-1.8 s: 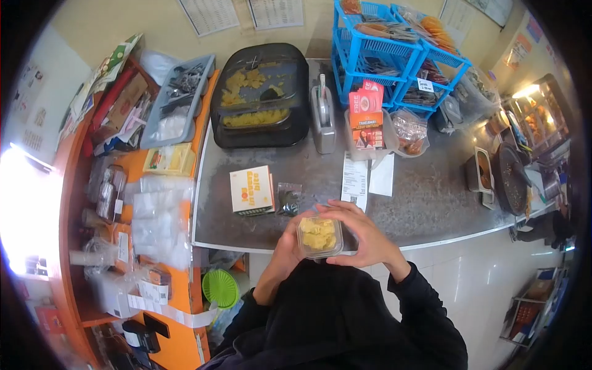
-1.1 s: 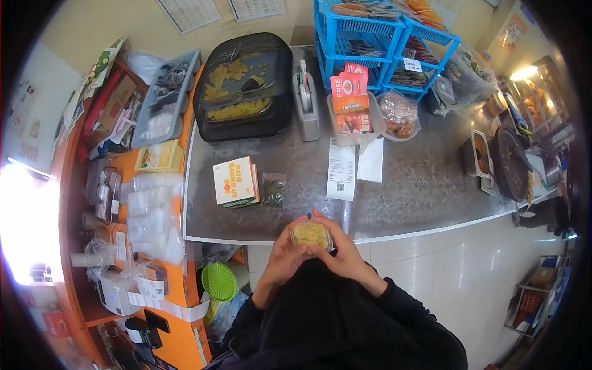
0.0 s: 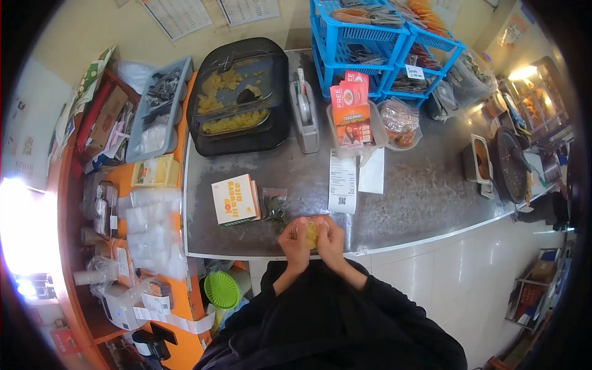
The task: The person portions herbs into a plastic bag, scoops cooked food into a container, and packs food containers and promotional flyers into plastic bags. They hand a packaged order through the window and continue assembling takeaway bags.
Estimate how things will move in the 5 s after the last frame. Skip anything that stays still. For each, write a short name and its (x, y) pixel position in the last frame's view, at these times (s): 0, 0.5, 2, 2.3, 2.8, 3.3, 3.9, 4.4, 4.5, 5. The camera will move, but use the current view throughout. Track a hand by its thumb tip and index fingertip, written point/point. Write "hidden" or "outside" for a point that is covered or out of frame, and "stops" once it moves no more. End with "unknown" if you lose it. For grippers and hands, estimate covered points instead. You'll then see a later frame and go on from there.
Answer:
small clear tub of yellow food: (312, 234) (300, 189) stops
large clear plastic bag: hidden hidden (136, 240) (119, 236) (156, 218) (265, 206) (308, 253) (305, 276) (308, 271) (357, 249)
left hand: (300, 219)/(306, 220) (271, 246)/(278, 239) (153, 240)/(145, 238) (146, 242)/(140, 238) (125, 252)/(131, 221) (233, 240)/(236, 233) (325, 262)/(324, 256) (327, 271)/(330, 262) (333, 281)/(335, 269) (312, 234)/(304, 232)
right hand: (317, 220)/(311, 220) (305, 174)/(310, 171) (137, 239)/(133, 239) (101, 221)/(94, 223) (185, 137)/(188, 135) (307, 217)/(327, 205) (329, 272)/(333, 261) (323, 281)/(327, 272) (332, 277)/(336, 271) (416, 241)/(416, 236)

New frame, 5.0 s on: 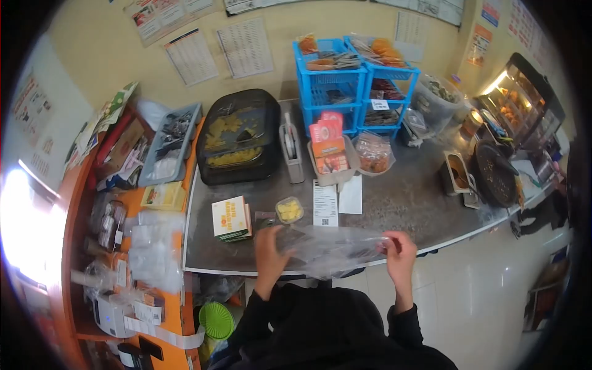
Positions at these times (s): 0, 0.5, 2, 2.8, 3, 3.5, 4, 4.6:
large clear plastic bag: (331, 250) (350, 251) (347, 245) (326, 255) (322, 257) (319, 261) (326, 249) (326, 249)
left hand: (292, 239)/(284, 236) (353, 278)/(358, 244) (340, 256)/(339, 252) (307, 264)/(312, 240) (312, 262)/(317, 244) (300, 276)/(305, 265) (239, 238)/(227, 231) (227, 229)/(221, 234)
right hand: (387, 240)/(386, 235) (347, 253)/(353, 231) (337, 252)/(341, 228) (341, 265)/(329, 234) (305, 247)/(293, 230) (230, 231)/(218, 195) (333, 150)/(330, 136) (335, 157)/(331, 148)

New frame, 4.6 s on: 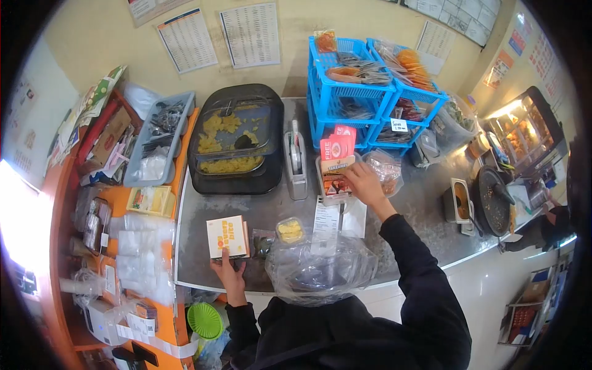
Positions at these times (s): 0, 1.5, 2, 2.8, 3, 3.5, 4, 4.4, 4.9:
brown takeaway flyer: (338, 175) (321, 197) (270, 227) (272, 229) (273, 228) (276, 227) (279, 201) hidden hidden
white and red coupon sheet: hidden hidden hidden hidden hidden (359, 151) (321, 215) (288, 231) (286, 231)
red FREE promotional flyer: hidden hidden (347, 151) (347, 151) (347, 151) (347, 151) (347, 151) (334, 149) (339, 135)
left hand: (224, 250)/(216, 252) (320, 208)/(312, 196) (267, 228)/(263, 222) (269, 231)/(267, 227) (270, 230)/(269, 226) (270, 229)/(269, 223) (273, 216)/(284, 206) (276, 235)/(278, 227) (275, 235)/(275, 226)
right hand: (346, 181)/(344, 172) (350, 165)/(343, 160) (358, 165)/(354, 158) (357, 164)/(355, 161) (356, 161)/(357, 158) (356, 149)/(353, 147) (328, 180)/(325, 171) (338, 150)/(339, 138) (356, 120)/(351, 111)

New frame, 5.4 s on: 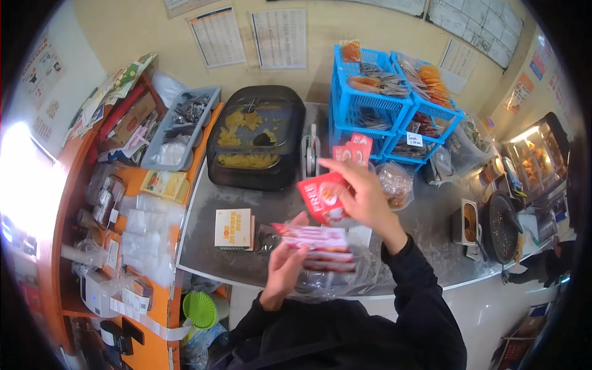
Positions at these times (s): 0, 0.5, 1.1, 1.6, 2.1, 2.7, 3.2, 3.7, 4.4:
small clear tub of yellow food: (298, 229) (298, 229) (298, 229) (298, 229) (298, 229) (298, 229) (298, 229) (297, 211) (310, 266)
large clear plastic bag: (333, 279) (333, 279) (316, 275) (311, 271) stops
white food box with orange lettering: (235, 228) (235, 228) (235, 228) (235, 228) (227, 223) (312, 277) (300, 268) stops
small bag of green herbs: (267, 239) (267, 239) (267, 239) (267, 239) (267, 239) (267, 239) (267, 239) (248, 228) (278, 265)
white and red coupon sheet: (316, 248) (346, 241) (315, 269) (275, 282) stops
red FREE promotional flyer: (326, 196) (333, 206) (292, 266) (278, 272) stops
left hand: (300, 246)/(304, 230) (315, 265)/(310, 248) (276, 291)/(280, 273) (261, 289)/(257, 273) (220, 235)/(219, 230) (307, 295)/(295, 279) (257, 239)/(255, 233) (240, 223)/(237, 223) (281, 259)/(280, 254)
right hand: (333, 184)/(329, 157) (353, 246)/(354, 233) (321, 262)/(321, 255) (251, 231)/(251, 228) (244, 232)/(252, 220) (328, 289)/(336, 274) (315, 247)/(312, 235) (300, 209)/(307, 203) (322, 258)/(324, 255)

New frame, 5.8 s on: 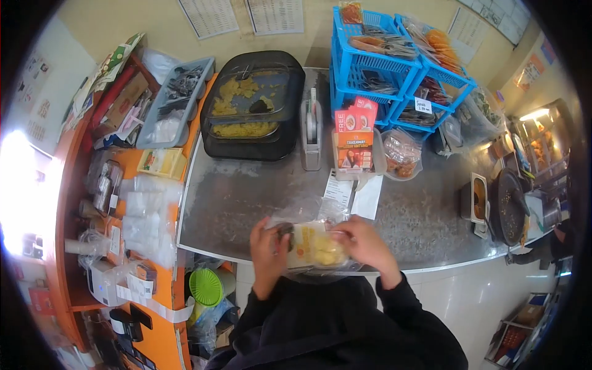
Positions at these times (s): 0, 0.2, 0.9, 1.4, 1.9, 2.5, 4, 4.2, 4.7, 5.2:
small clear tub of yellow food: (327, 248) (308, 247) hidden hidden hidden hidden hidden hidden hidden hidden
large clear plastic bag: (316, 242) (316, 242) (314, 239) (306, 239) (307, 263) (317, 271) (271, 235) (231, 213) (181, 213) (228, 225)
white food box with orange lettering: (305, 247) (305, 247) (305, 247) (311, 257) (318, 268) (327, 271) (254, 258) (214, 240) (146, 201) (180, 228)
small bag of green herbs: (285, 237) (286, 243) (307, 247) hidden hidden hidden hidden hidden hidden hidden
white and red coupon sheet: (291, 249) (291, 249) (291, 249) (310, 252) (333, 254) hidden hidden hidden hidden hidden
left hand: (291, 241)/(283, 231) (292, 248)/(282, 233) (252, 252)/(252, 235) (279, 266)/(281, 254) (297, 294)/(295, 255) (330, 311)/(337, 297) (230, 243)/(228, 220) (178, 216)/(173, 190) (137, 198)/(132, 192) (193, 229)/(195, 222)
right hand: (339, 234)/(336, 232) (313, 234)/(310, 228) (377, 245)/(382, 243) (304, 276)/(309, 255) (278, 328)/(281, 316) (309, 365)/(315, 353) (265, 225)/(247, 221) (203, 224)/(203, 201) (162, 216)/(165, 215) (154, 154)/(152, 149)

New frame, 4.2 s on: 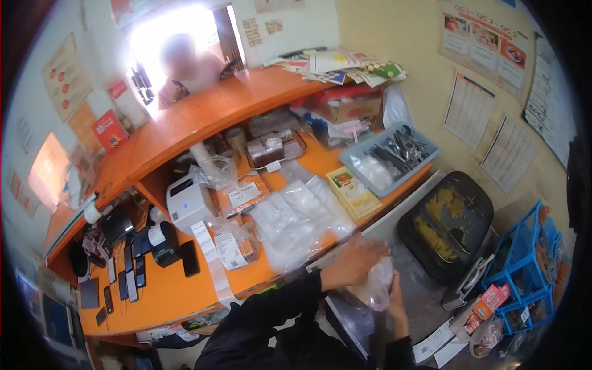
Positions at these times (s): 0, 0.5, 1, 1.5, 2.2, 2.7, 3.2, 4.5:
large clear plastic bag: (370, 287) (323, 225) (335, 269) hidden hidden hidden hidden (336, 274)
white food box with orange lettering: (370, 310) (333, 216) (330, 261) hidden hidden hidden hidden (336, 259)
bagged orange order with receipt: (235, 245) (235, 245) (235, 245) (235, 246) (242, 249) (227, 209) (212, 97) hidden
left hand: (372, 272)/(388, 252) (335, 213)/(334, 202) (354, 282)/(359, 279) (358, 283)/(358, 281) (363, 286)/(364, 283) (345, 260)/(346, 258) (337, 261)/(339, 259) (347, 285)/(358, 282)
right hand: (376, 292)/(384, 272) (341, 248)/(340, 248) (354, 181)/(354, 174) (237, 238)/(227, 227) (245, 250)/(232, 240) (225, 192)/(223, 187) (208, 63)/(207, 69) (355, 178)/(355, 178)

